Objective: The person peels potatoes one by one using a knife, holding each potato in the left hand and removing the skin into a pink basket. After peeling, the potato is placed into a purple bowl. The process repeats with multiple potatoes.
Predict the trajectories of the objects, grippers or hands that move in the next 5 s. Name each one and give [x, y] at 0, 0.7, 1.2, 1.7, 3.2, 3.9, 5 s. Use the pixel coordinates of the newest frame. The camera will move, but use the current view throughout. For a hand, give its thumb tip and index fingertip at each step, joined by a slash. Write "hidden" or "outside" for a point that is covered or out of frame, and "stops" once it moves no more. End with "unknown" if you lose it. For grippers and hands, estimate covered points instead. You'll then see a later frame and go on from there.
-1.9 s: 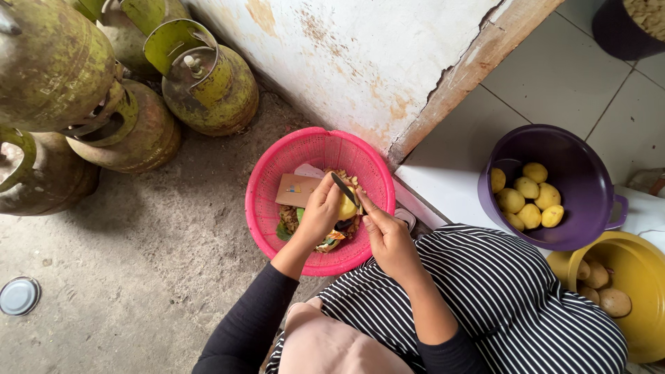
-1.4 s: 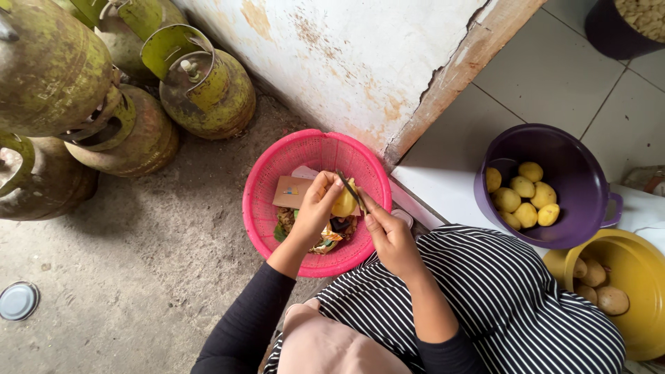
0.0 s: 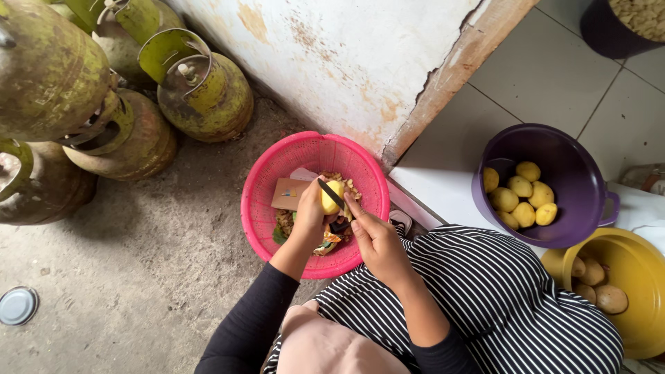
yellow potato: [331, 196] [325, 193] [324, 191] [326, 190] [338, 184] [347, 196] [333, 179]
knife with dark blade: [337, 198] [362, 179] [353, 180] [348, 176] [345, 189] [353, 181] [335, 190]
left hand: [319, 176]/[333, 189] [306, 167]/[340, 184] [302, 172]/[329, 179] [302, 171]/[331, 182] [321, 166]/[337, 173] [333, 177]/[343, 183] [316, 165]/[331, 171]
right hand: [351, 223]/[346, 194] [369, 214]/[370, 183] [364, 217]/[357, 186] [362, 214]/[352, 183] [357, 213]/[355, 182] [362, 205]/[361, 178] [351, 216]/[345, 185]

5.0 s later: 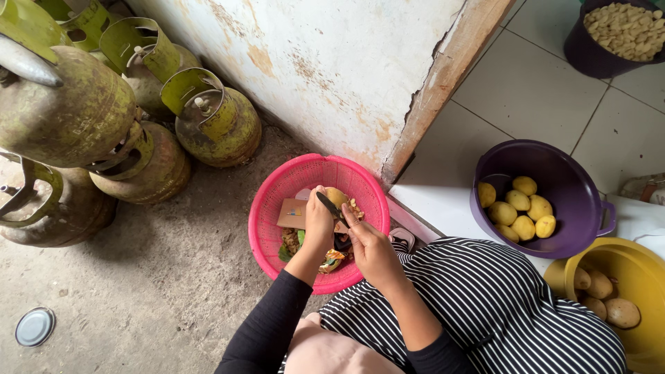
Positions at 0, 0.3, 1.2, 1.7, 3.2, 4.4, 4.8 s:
yellow potato: [335, 201] [337, 203] [351, 212] [334, 203] [340, 213] [330, 208] [335, 208]
knife with dark blade: [335, 209] [340, 206] [354, 196] [334, 210] [340, 208] [345, 207] [331, 216]
left hand: [318, 188]/[332, 194] [322, 192]/[336, 197] [338, 194]/[349, 202] [314, 187]/[330, 194] [324, 195]/[334, 206] [316, 196]/[334, 198] [323, 196]/[339, 213]
right hand: [350, 233]/[344, 204] [352, 226]/[347, 202] [363, 215]/[359, 192] [350, 232]/[344, 207] [352, 227]/[348, 199] [356, 231]/[355, 201] [345, 235]/[340, 208]

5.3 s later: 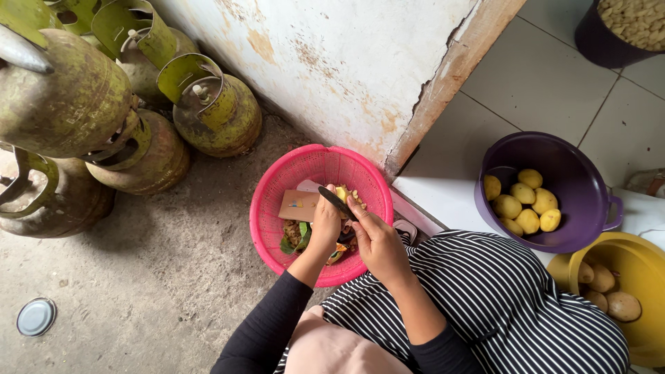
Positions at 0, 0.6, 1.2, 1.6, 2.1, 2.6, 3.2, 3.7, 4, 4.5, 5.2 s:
yellow potato: [340, 198] [347, 202] [348, 203] [349, 208] [349, 211] [355, 205] [353, 205] [357, 201] [357, 204] [359, 204] [332, 199]
knife with dark blade: [339, 205] [345, 202] [346, 199] [346, 200] [348, 202] [345, 201] [347, 202] [356, 201] [360, 199] [377, 199] [340, 204]
left hand: [328, 188]/[342, 198] [336, 190]/[348, 194] [341, 188]/[352, 197] [343, 192]/[355, 199] [345, 196]/[355, 201] [339, 182]/[363, 199] [345, 187]/[362, 192] [353, 193]/[360, 188] [357, 199]/[360, 187] [356, 199]/[361, 188] [316, 182]/[342, 190]
right hand: [353, 224]/[349, 197] [359, 220]/[358, 198] [360, 220]/[358, 204] [360, 220]/[359, 206] [363, 220]/[361, 209] [363, 223]/[364, 207] [364, 222]/[364, 196] [368, 220]/[373, 196] [370, 220]/[370, 201] [385, 212]/[378, 211] [356, 227]/[352, 200]

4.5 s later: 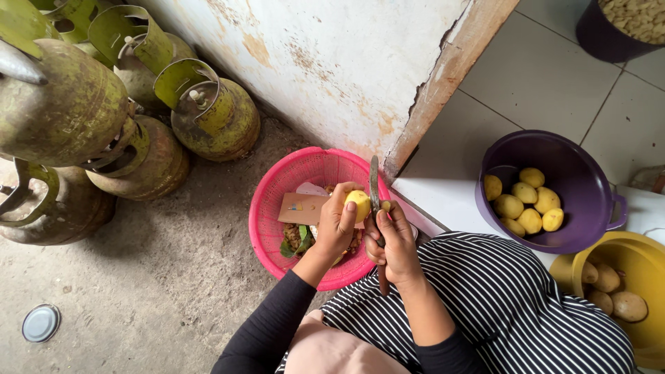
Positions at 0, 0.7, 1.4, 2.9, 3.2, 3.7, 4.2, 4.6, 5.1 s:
yellow potato: [357, 205] [331, 200] [335, 200] [336, 203] [341, 208] [327, 198] [335, 194] stops
knife with dark blade: [375, 199] [338, 206] [331, 209] [340, 203] [347, 199] [363, 183] [358, 187] [346, 199] [337, 204]
left hand: [354, 200]/[359, 189] [314, 183]/[340, 191] [325, 184]/[341, 203] [327, 193]/[338, 195] [337, 196]/[342, 200] [307, 186]/[338, 187] [314, 183]/[337, 176] [324, 190]/[346, 185] [321, 188]/[339, 187]
right hand: [383, 212]/[377, 211] [354, 228]/[350, 202] [348, 228]/[342, 203] [354, 223]/[350, 198] [358, 220]/[354, 197] [372, 214]/[373, 186] [366, 217]/[365, 188] [359, 222]/[357, 194] [353, 224]/[346, 197]

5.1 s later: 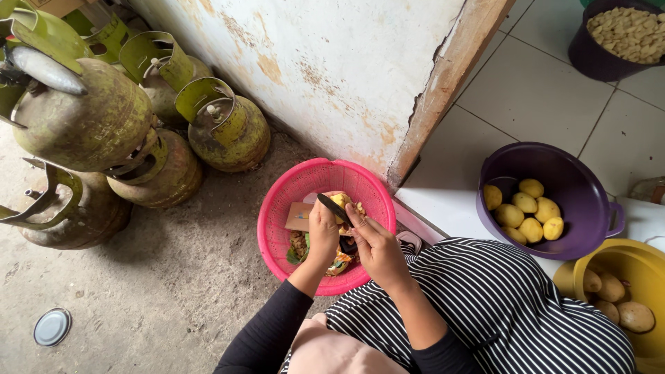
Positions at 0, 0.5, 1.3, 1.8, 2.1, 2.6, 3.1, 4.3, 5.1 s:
yellow potato: [339, 207] [341, 209] [352, 225] [334, 209] [337, 209] [339, 209] [342, 212] [341, 217] [344, 220]
knife with dark blade: [338, 211] [341, 207] [355, 202] [353, 195] [343, 210] [336, 215] [342, 214] [350, 207] [350, 208]
left hand: [323, 197]/[341, 198] [328, 198]/[343, 202] [345, 210]/[352, 214] [318, 197]/[341, 192] [323, 201]/[340, 195] [319, 196]/[341, 194] [325, 197]/[347, 198] [326, 196]/[347, 208] [332, 197]/[348, 213]
right hand: [352, 230]/[346, 204] [353, 228]/[350, 202] [364, 222]/[360, 200] [363, 228]/[360, 200] [355, 231]/[354, 200] [349, 234]/[347, 204] [353, 230]/[351, 207] [360, 228]/[355, 227] [360, 227]/[359, 226]

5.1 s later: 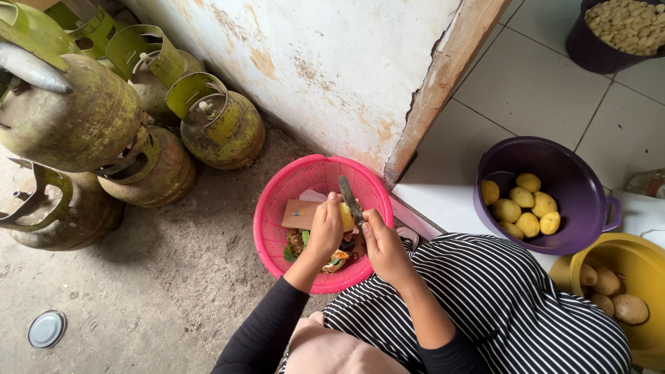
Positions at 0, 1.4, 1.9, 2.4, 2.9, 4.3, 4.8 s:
yellow potato: [345, 216] [330, 204] [332, 211] [334, 211] [340, 215] [346, 219] [335, 209]
knife with dark blade: [351, 204] [366, 200] [332, 211] [330, 212] [337, 209] [347, 206] [359, 212]
left hand: [332, 192]/[349, 209] [314, 189]/[338, 192] [318, 191]/[341, 200] [320, 192]/[341, 203] [328, 194]/[346, 207] [340, 202]/[344, 208] [326, 200]/[337, 188]
right hand: [362, 223]/[360, 222] [355, 228]/[359, 225] [350, 229]/[346, 203] [347, 231]/[342, 208] [354, 227]/[349, 208] [360, 224]/[357, 216] [363, 223]/[361, 203]

